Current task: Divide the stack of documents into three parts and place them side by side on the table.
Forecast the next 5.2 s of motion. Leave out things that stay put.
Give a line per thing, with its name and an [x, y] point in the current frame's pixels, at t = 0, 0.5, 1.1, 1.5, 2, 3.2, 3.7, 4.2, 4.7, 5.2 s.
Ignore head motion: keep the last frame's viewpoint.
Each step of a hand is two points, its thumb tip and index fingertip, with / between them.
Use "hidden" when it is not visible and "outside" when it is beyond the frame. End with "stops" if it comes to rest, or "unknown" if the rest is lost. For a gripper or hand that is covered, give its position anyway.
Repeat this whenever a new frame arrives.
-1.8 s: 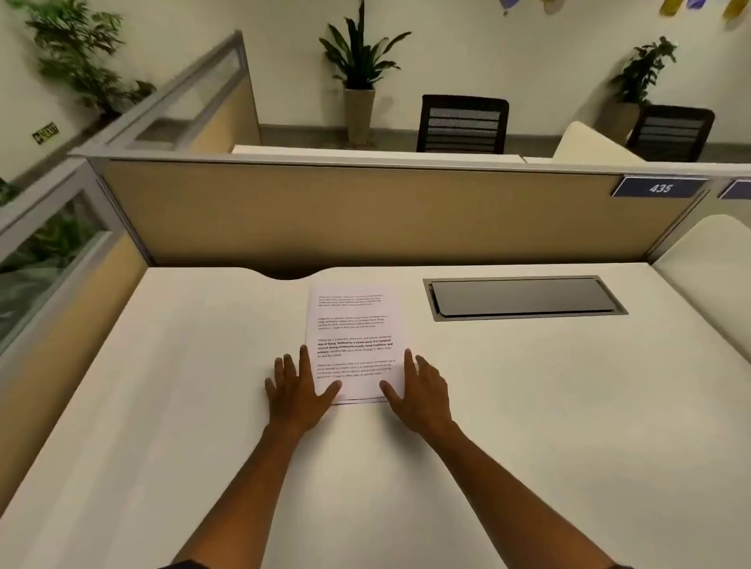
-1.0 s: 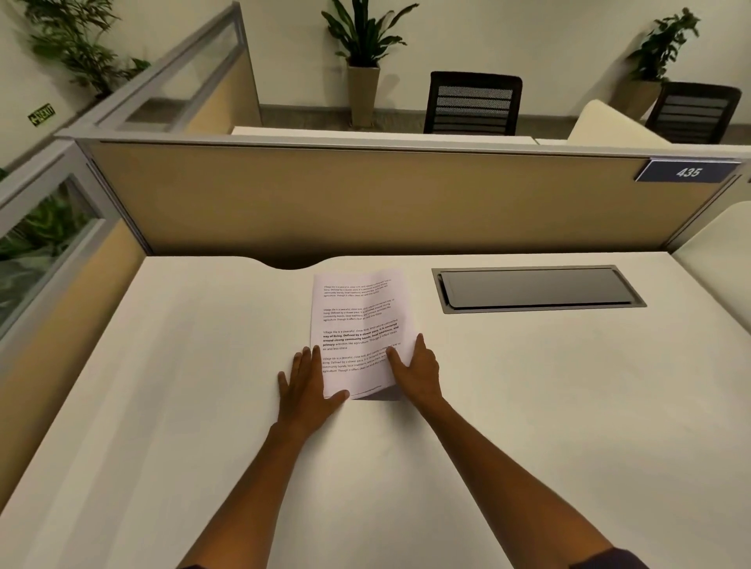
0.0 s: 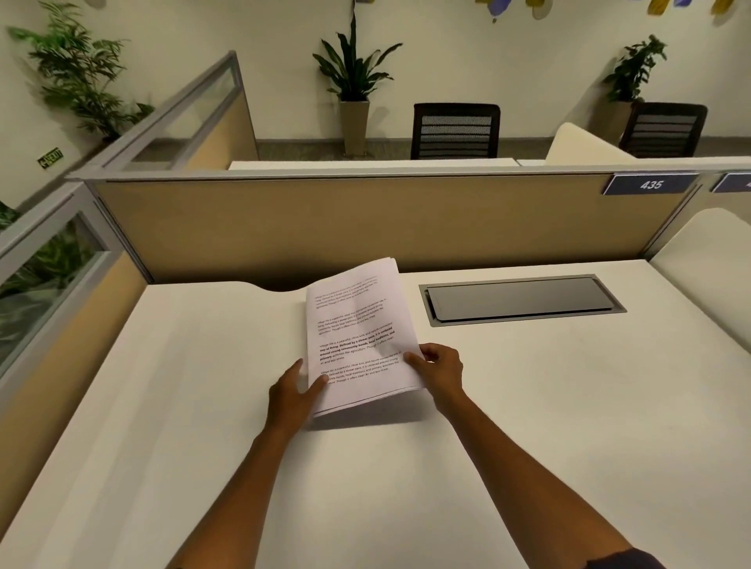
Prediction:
printed paper sheet: [359, 337] [385, 329] [445, 372] [484, 398] [538, 405] [323, 440] [252, 484] [247, 483] [252, 494] [252, 494]
printed paper sheet: hidden hidden hidden hidden outside [75, 432] outside outside [51, 430] [208, 473]
left hand: [325, 377]/[299, 361] [334, 370]/[343, 365] [395, 420]/[393, 414] [424, 448]/[424, 444] [448, 478]/[451, 479] [66, 453]/[68, 444] outside outside/[1, 444] [60, 441]/[64, 433] [212, 412]/[215, 409]
right hand: [404, 354]/[409, 354] [442, 360]/[442, 363] [500, 394]/[508, 390] [542, 414]/[542, 422] [588, 423]/[604, 456] [387, 455]/[389, 478] [314, 483]/[317, 490] [305, 497]/[328, 460] [317, 436]/[331, 424] [367, 372]/[369, 367]

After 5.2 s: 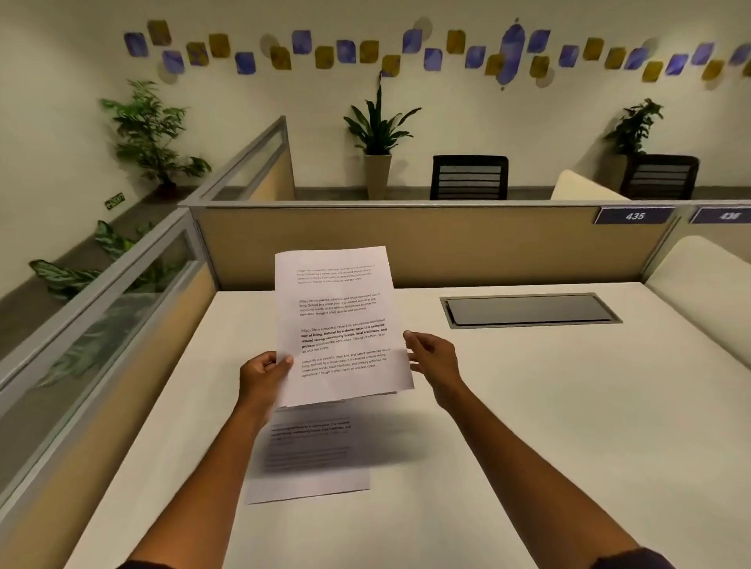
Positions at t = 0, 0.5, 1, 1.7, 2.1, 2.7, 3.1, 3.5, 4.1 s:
printed paper sheet: [340, 325] [433, 337] [475, 346] [468, 403] [470, 417] [474, 424] stops
printed paper sheet: hidden hidden [383, 330] [302, 332] [306, 336] [381, 335] [440, 353] [484, 365] [576, 365]
left hand: [292, 360]/[293, 361] [384, 365]/[385, 367] [361, 361]/[359, 366] [280, 377]/[278, 377] [281, 380]/[278, 378] [349, 373]/[348, 372] [403, 383]/[402, 384] [442, 392]/[441, 394] [544, 390]/[543, 396]
right hand: [406, 334]/[406, 336] [491, 362]/[492, 361] [529, 371]/[529, 370] [520, 413]/[518, 413] [519, 429]/[522, 427] [497, 366]/[498, 366] [495, 378]/[491, 372] [539, 400]/[538, 399] [641, 396]/[636, 395]

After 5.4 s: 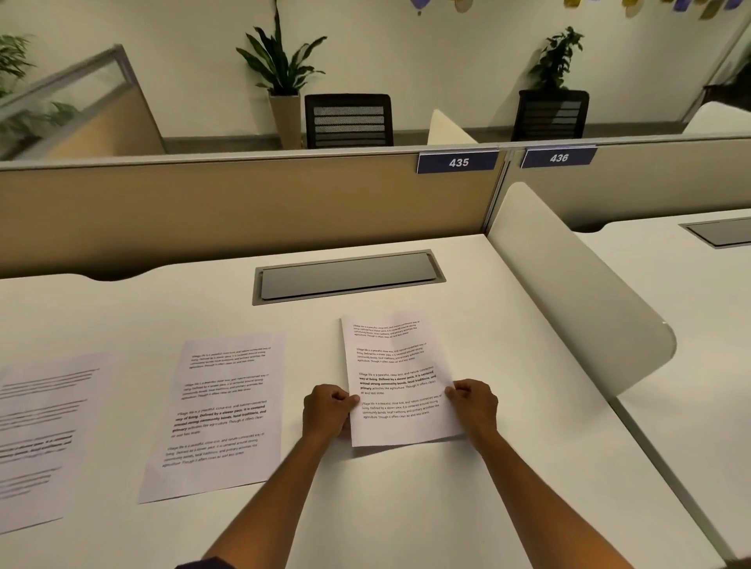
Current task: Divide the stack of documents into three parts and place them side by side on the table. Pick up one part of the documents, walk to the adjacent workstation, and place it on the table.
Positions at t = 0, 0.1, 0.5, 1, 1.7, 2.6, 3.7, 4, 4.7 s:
printed paper sheet: [35, 436] [35, 436] [35, 436] [35, 436] [35, 436] [35, 436] [39, 440] [22, 436] [70, 445]
left hand: [356, 398]/[350, 408] [358, 400]/[348, 409] [359, 402]/[342, 379] [358, 408]/[344, 372] [226, 428]/[189, 389] outside outside outside outside
right hand: [449, 391]/[450, 395] [448, 392]/[452, 392] [440, 394]/[447, 382] [436, 389]/[443, 378] [312, 388]/[329, 347] [108, 419]/[144, 370] outside/[68, 403] outside/[39, 398] [66, 431]/[83, 424]

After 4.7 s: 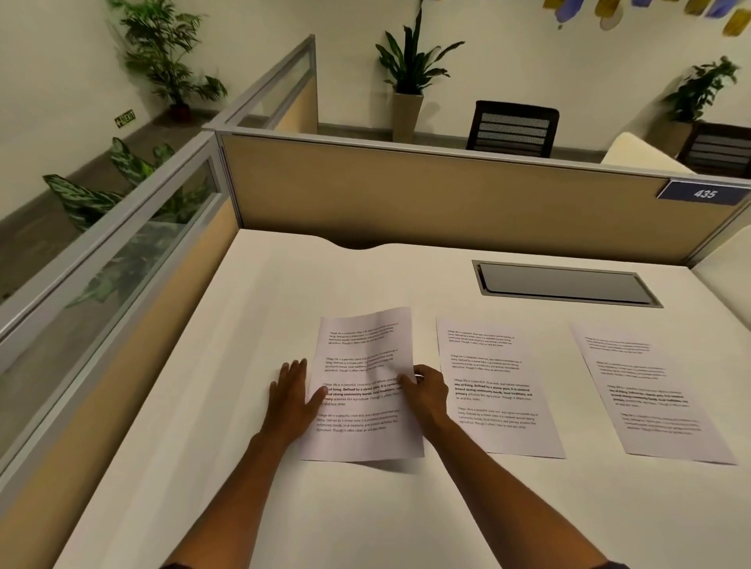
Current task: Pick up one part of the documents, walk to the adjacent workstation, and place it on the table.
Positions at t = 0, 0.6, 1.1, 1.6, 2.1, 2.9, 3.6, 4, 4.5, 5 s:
printed paper sheet: [364, 385] [467, 377] [734, 515] outside outside outside outside outside outside outside
left hand: [322, 387]/[300, 359] [423, 371]/[421, 375] [662, 486]/[651, 493] outside outside outside outside outside outside outside
right hand: [403, 374]/[405, 371] [513, 382]/[516, 398] outside outside outside outside outside outside outside outside

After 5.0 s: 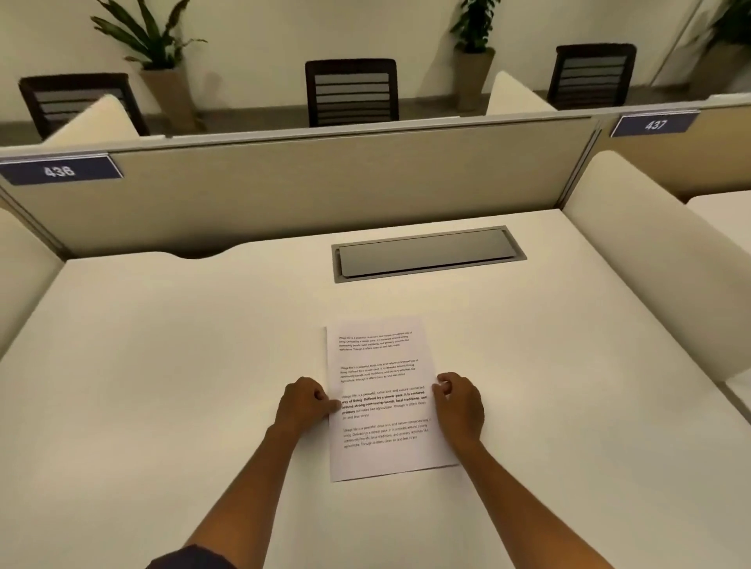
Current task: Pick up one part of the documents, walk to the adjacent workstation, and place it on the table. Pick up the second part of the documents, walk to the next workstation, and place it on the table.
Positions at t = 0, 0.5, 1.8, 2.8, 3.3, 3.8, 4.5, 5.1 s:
left hand: [338, 405]/[320, 413] [343, 400]/[324, 393] [217, 459]/[180, 422] outside outside outside outside outside
right hand: [441, 387]/[439, 380] [436, 383]/[440, 373] [270, 426]/[280, 370] outside outside outside outside outside

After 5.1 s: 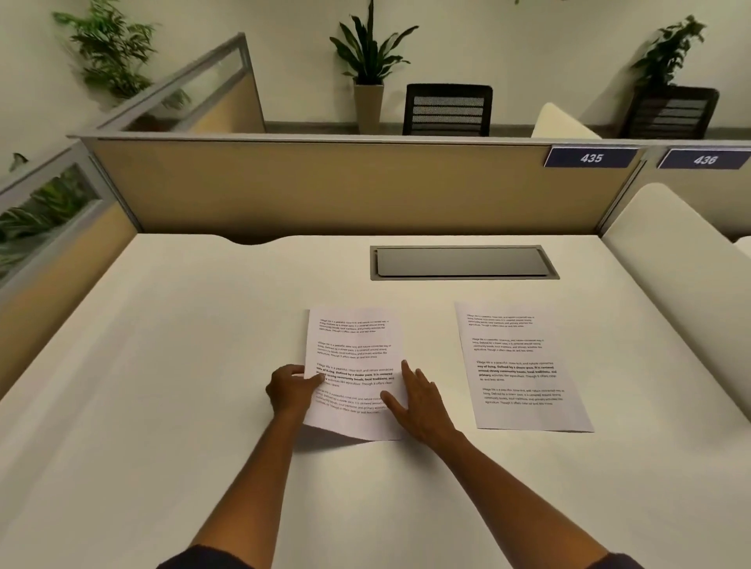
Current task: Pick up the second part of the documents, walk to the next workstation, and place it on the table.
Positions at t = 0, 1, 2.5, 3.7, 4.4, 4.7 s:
printed paper sheet: [356, 373] [591, 446] outside outside outside outside
left hand: [324, 378]/[307, 374] [557, 479]/[555, 478] outside outside outside outside
right hand: [385, 392]/[406, 361] [694, 519]/[692, 533] outside outside outside outside

